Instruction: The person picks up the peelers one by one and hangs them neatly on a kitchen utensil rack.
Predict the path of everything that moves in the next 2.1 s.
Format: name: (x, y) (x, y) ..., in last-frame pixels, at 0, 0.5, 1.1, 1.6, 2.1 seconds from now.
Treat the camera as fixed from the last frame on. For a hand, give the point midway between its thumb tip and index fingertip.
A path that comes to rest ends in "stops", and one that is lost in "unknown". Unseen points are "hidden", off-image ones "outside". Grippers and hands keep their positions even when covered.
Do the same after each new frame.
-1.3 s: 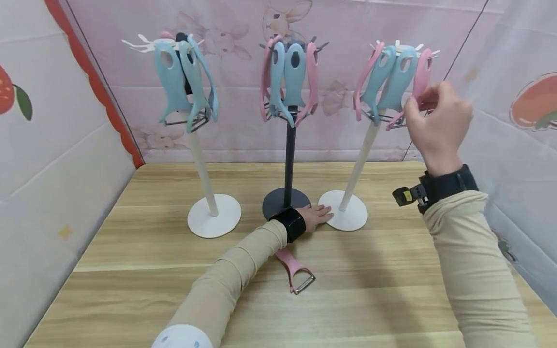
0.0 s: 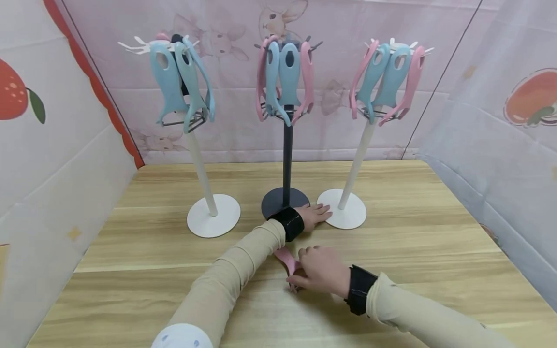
pink peeler: (292, 266) (295, 262) (320, 262) (343, 204) (421, 111)
right hand: (293, 274) (299, 277) (325, 272) (339, 217) (402, 126)

